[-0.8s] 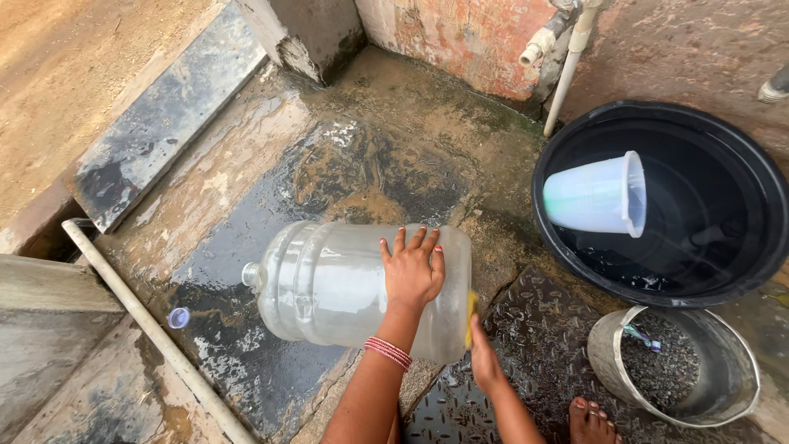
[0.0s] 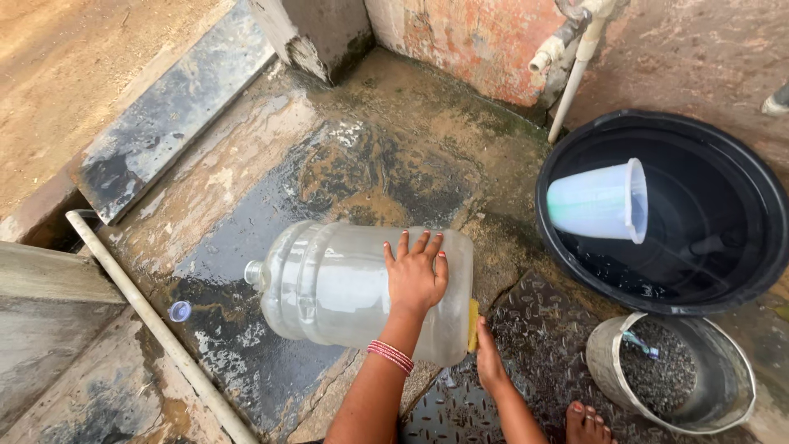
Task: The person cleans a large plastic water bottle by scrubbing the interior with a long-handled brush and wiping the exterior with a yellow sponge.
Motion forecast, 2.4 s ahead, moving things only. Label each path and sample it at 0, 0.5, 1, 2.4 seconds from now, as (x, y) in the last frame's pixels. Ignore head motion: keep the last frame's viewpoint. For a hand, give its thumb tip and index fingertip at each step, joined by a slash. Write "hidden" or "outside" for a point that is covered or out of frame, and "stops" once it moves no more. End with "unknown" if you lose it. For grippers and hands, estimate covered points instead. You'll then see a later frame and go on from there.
yellow sponge: (473, 323) (443, 253) (451, 226) (490, 283)
left hand: (440, 255)/(438, 234) (433, 261)/(433, 241) (433, 256)/(436, 241) (472, 253)/(468, 245)
right hand: (480, 316)/(468, 309) (453, 265)/(450, 249) (458, 229)/(454, 222) (472, 297)/(498, 272)

